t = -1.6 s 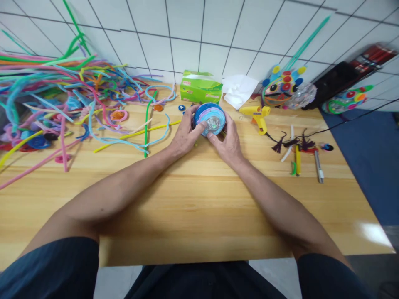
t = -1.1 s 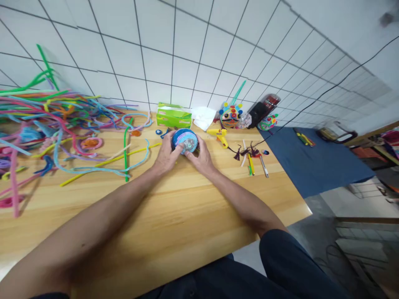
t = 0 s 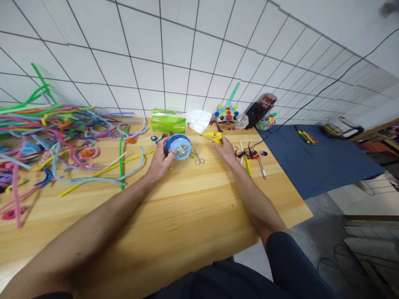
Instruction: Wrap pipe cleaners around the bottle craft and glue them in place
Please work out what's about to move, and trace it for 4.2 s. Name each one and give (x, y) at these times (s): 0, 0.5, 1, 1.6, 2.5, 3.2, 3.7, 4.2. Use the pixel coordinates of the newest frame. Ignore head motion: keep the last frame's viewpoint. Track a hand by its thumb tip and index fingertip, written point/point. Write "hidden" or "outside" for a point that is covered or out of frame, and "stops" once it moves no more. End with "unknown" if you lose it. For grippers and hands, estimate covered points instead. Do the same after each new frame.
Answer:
yellow hot glue gun: (215, 137) (219, 135) (208, 148) stops
right hand: (213, 144)/(215, 141) (214, 139)/(214, 136) (199, 157)/(199, 155) stops

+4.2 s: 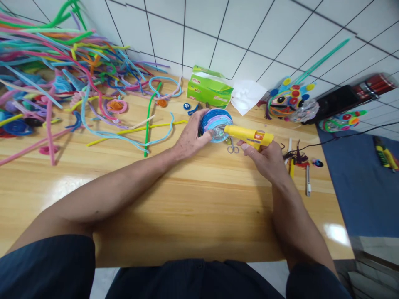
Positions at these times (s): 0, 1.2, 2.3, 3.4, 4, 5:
right hand: (238, 143)/(235, 141) (238, 143)/(242, 149) (236, 144)/(238, 145) (236, 145)/(237, 142) (240, 143)/(240, 141) (236, 145)/(235, 140)

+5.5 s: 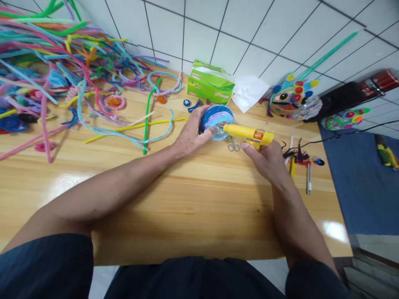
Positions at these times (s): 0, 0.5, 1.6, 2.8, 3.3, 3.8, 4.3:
yellow hot glue gun: (251, 135) (252, 134) (251, 135) (252, 135) (282, 122) (276, 125) (271, 127)
right hand: (237, 143)/(238, 139) (239, 142)/(239, 140) (238, 143)/(239, 139) (239, 143)/(239, 137) (262, 129)/(261, 132) unknown

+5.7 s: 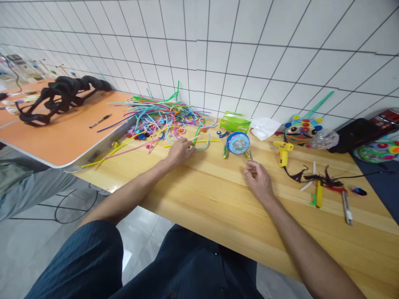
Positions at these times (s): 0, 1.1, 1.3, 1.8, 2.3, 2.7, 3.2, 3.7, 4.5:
light blue pipe cleaner: (195, 149) (227, 161) (238, 167) (244, 168) (248, 179) (263, 176) (259, 175) (261, 164) (263, 151)
left hand: (198, 150)/(193, 149) (238, 152)/(234, 156) (251, 163)/(242, 167) (246, 176)/(240, 181) (252, 194)/(234, 195) (248, 163)/(240, 177) (248, 162)/(235, 171) stops
right hand: (245, 170)/(246, 165) (249, 159)/(248, 155) (252, 148)/(251, 156) (261, 145)/(257, 154) (270, 143)/(262, 154) (247, 160)/(248, 173) (245, 165)/(247, 172) (246, 164)/(243, 165) (244, 154)/(247, 169)

